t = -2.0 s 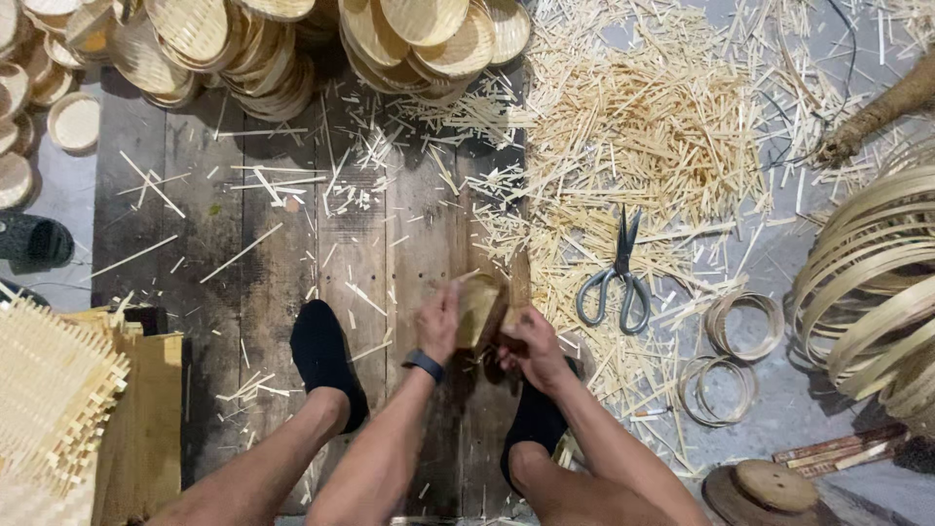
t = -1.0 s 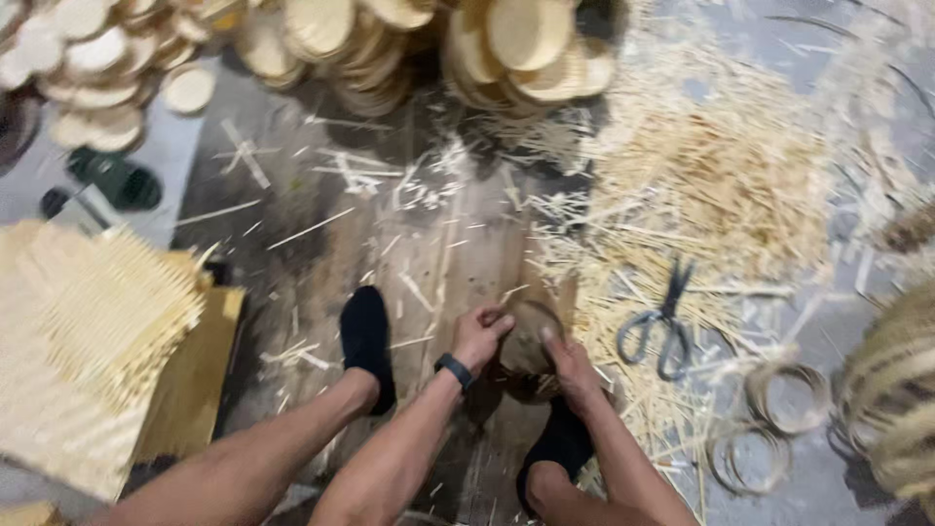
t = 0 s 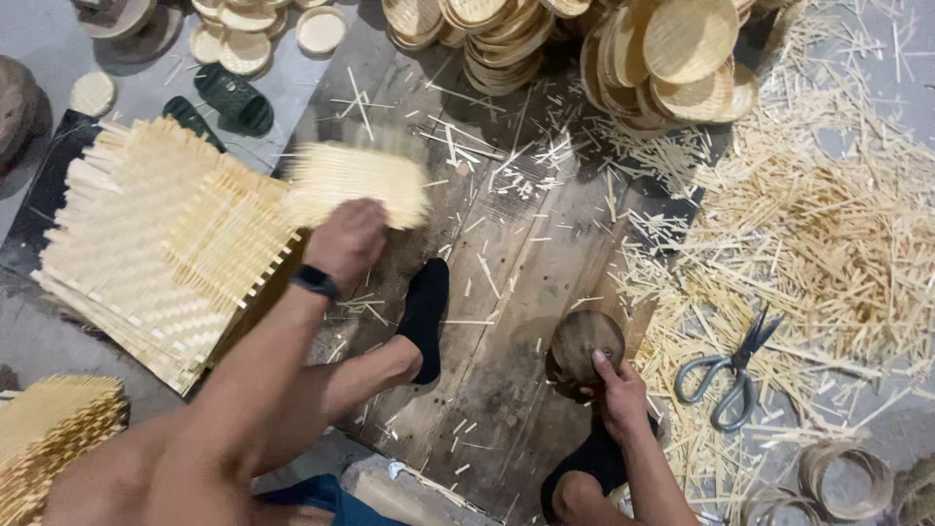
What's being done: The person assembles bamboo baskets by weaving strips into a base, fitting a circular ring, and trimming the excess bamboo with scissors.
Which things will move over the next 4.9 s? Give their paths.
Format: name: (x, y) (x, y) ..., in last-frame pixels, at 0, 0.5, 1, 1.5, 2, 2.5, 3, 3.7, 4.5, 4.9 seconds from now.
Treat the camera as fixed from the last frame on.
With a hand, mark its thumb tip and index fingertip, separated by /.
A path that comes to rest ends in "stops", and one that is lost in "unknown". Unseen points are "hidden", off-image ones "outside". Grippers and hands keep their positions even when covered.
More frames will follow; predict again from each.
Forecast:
woven bamboo mat with long strips: (358, 186) (436, 223) (440, 226) (438, 226) (443, 222) (443, 224) (442, 229) (537, 233) (562, 346) (564, 346)
left hand: (373, 231)/(363, 218) (420, 240)/(404, 230) (414, 235)/(397, 230) (414, 241)/(406, 241) (405, 219)/(401, 221) (417, 232)/(411, 227) (410, 233)/(404, 229) (475, 218)/(477, 243) (536, 341)/(530, 330) (539, 338)/(534, 325)
right hand: (598, 356)/(590, 356) (595, 363)/(590, 365) (591, 356)/(589, 354) (582, 354)/(582, 355) (583, 357)/(583, 356) (584, 359)/(583, 363) (585, 363)/(584, 368) (592, 360)/(603, 359) (597, 369)/(602, 373) (599, 367)/(604, 370)

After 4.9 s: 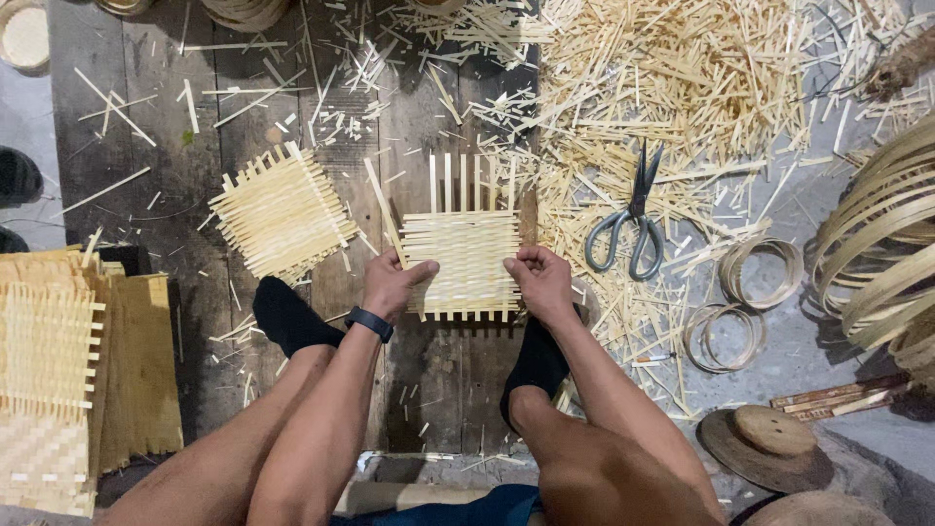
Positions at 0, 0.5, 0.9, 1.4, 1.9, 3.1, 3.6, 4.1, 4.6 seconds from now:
thin bamboo ring: hidden hidden hidden (776, 266) (812, 237) (536, 332) (499, 286) (492, 283) (488, 283)
left hand: (434, 265)/(426, 251) (432, 268)/(423, 256) (416, 263)/(388, 245) (373, 248)/(337, 232) (499, 227)/(491, 207) (499, 225)/(510, 281) (463, 234)/(471, 252) (451, 227)/(457, 246) (451, 264)/(446, 254)
right hand: (507, 263)/(514, 262) (507, 262)/(513, 257) (672, 264)/(680, 255) (755, 279)/(760, 273) (800, 237)/(795, 232) (520, 282)/(515, 265) (557, 254)/(538, 274) (536, 260)/(531, 264) (524, 264)/(529, 256)

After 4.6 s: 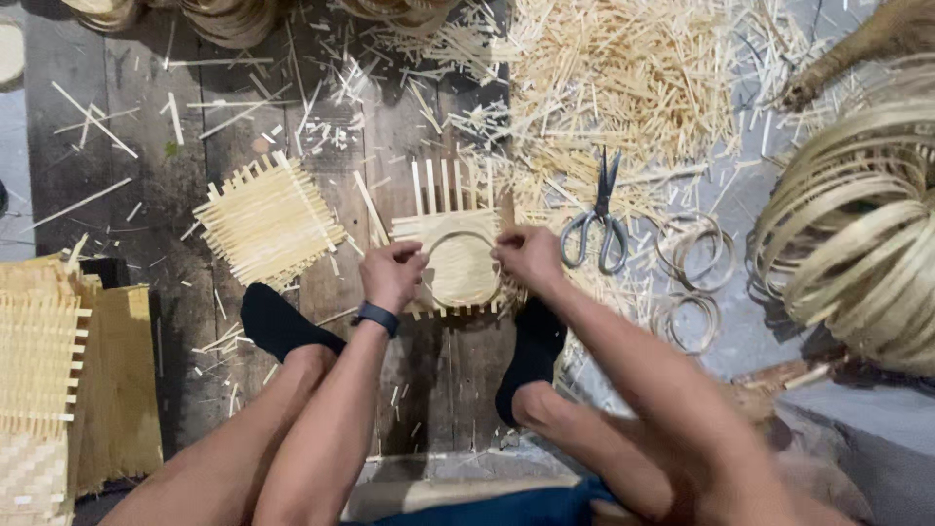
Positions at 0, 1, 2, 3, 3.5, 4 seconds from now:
woven bamboo mat with long strips: (453, 259) (453, 259) (457, 247) (461, 253) (477, 239) (476, 240)
thin bamboo ring: (462, 269) (453, 258) (456, 252) (460, 255) (475, 242) (472, 244)
left hand: (425, 253)/(419, 244) (417, 260)/(408, 253) (440, 229)/(431, 226) (453, 215)/(450, 217) (463, 229)/(459, 209) (477, 274)/(478, 241)
right hand: (494, 248)/(498, 242) (490, 245)/(493, 239) (474, 253)/(474, 269) (482, 228)/(492, 248) (651, 184)/(669, 184) (583, 256)/(610, 246)

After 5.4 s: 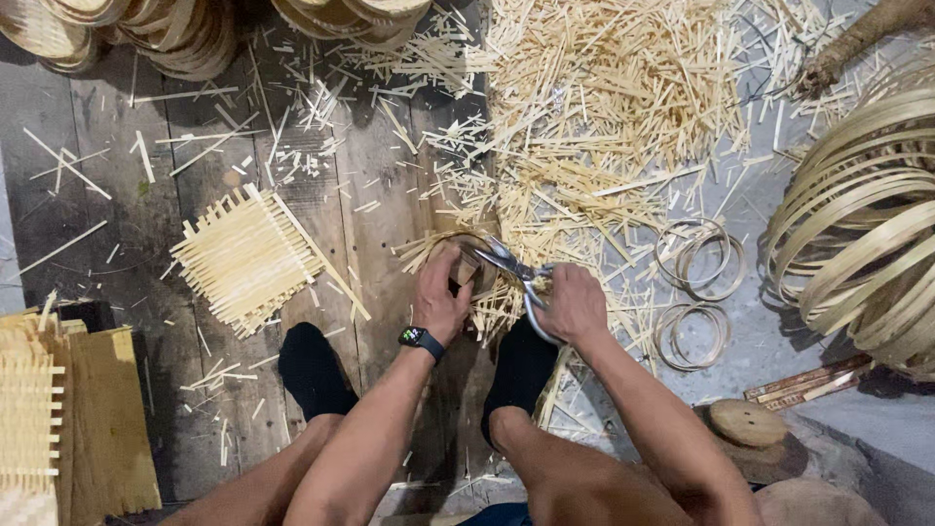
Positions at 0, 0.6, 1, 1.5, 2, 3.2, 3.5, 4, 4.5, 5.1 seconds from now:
round dark wooden mold: (463, 266) (458, 264) (460, 269) (459, 272) (460, 274) (457, 277) (460, 280) (458, 280) (467, 290) (460, 279)
woven bamboo mat with long strips: (460, 263) (456, 260) (459, 264) (458, 268) (458, 271) (458, 276) (460, 278) (458, 278) (467, 285) (463, 279)
thin bamboo ring: (463, 264) (456, 264) (459, 269) (458, 272) (458, 274) (458, 276) (460, 278) (458, 278) (467, 285) (463, 279)
large metal scissors: (526, 273) (536, 266) (532, 262) (525, 261) (519, 265) (513, 264) (517, 266) (533, 261) (573, 224) (573, 224)
left hand: (466, 284)/(453, 250) (462, 286)/(465, 253) (463, 286)/(456, 248) (471, 287)/(471, 260) (473, 289)/(452, 256) (458, 301)/(468, 269) (451, 300)/(472, 281) (460, 302)/(471, 287) (443, 276)/(440, 267) (427, 285)/(433, 279)
right hand: (533, 298)/(559, 279) (544, 279)/(561, 262) (545, 280)/(565, 263) (533, 281)/(560, 258) (526, 288)/(553, 262) (528, 283)/(550, 258) (530, 280)/(558, 262) (552, 270)/(564, 262) (512, 280)/(513, 264) (493, 292)/(493, 298)

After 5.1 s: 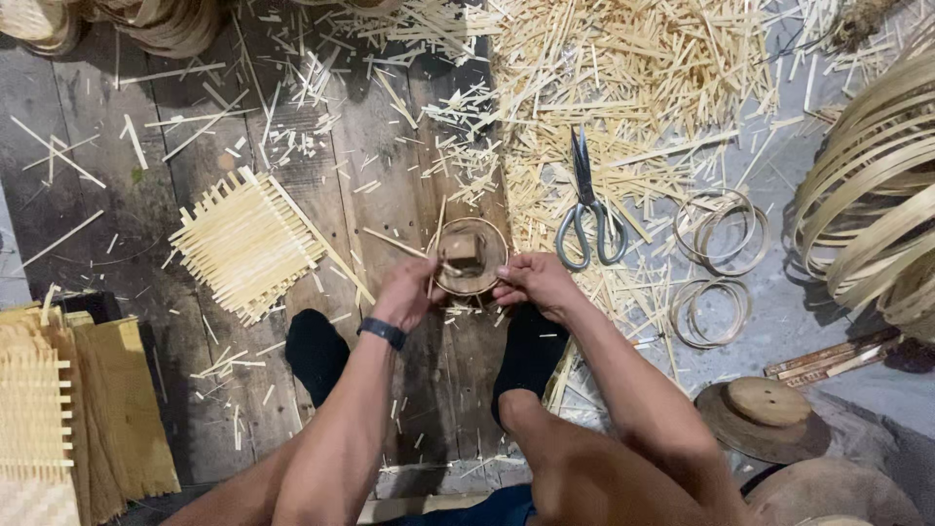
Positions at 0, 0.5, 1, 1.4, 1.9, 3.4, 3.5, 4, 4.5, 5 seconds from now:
round dark wooden mold: (467, 256) (469, 258) (477, 274) (506, 276) (495, 276) (440, 242) (440, 242) (440, 242) (440, 242) hidden
woven bamboo mat with long strips: (470, 256) (463, 252) (463, 256) (416, 221) hidden hidden hidden hidden hidden hidden
square woven bamboo mat: (247, 245) (247, 245) (247, 245) (247, 245) (247, 245) (225, 217) (240, 221) (257, 222) (183, 128) (433, 248)
thin bamboo ring: (470, 256) (463, 252) (463, 256) (416, 221) hidden hidden hidden hidden hidden hidden
left hand: (433, 262)/(439, 257) (437, 270)/(436, 259) (448, 240)/(457, 240) (397, 179)/(387, 174) (425, 150)/(419, 133) (277, 238)/(276, 228) (282, 247)/(265, 238) (240, 260)/(224, 263) (164, 193)/(155, 185) (407, 255)/(387, 238)
right hand: (501, 269)/(502, 275) (505, 263)/(507, 273) (474, 287)/(488, 270) (518, 277)/(516, 274) (506, 274)/(497, 269) (494, 257)/(488, 264) (495, 255)/(491, 263) (494, 259)/(490, 269) (503, 243)/(493, 251) (482, 255)/(494, 260)

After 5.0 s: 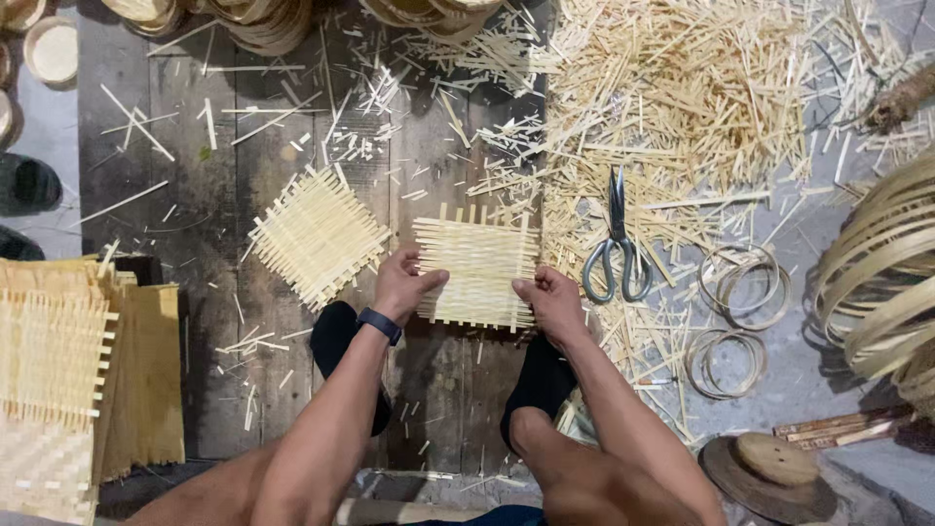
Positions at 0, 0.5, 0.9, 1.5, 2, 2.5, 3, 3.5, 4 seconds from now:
thin bamboo ring: hidden hidden hidden (764, 276) (576, 284) (535, 342) (532, 305) (518, 320) (507, 303)
left hand: (444, 276)/(426, 256) (444, 279)/(431, 265) (442, 277)/(432, 265) (410, 267)/(376, 253) (537, 230)/(547, 228) (518, 238)/(528, 286) (496, 234)/(506, 252) (508, 265)/(503, 287) (486, 237)/(483, 262)
right hand: (517, 285)/(527, 291) (513, 282)/(520, 278) (511, 280)/(523, 278) (714, 292)/(734, 285) (636, 301)/(620, 308) (538, 303)/(539, 285) (544, 265)/(545, 254) (553, 270)/(558, 304) (554, 282)/(545, 288)

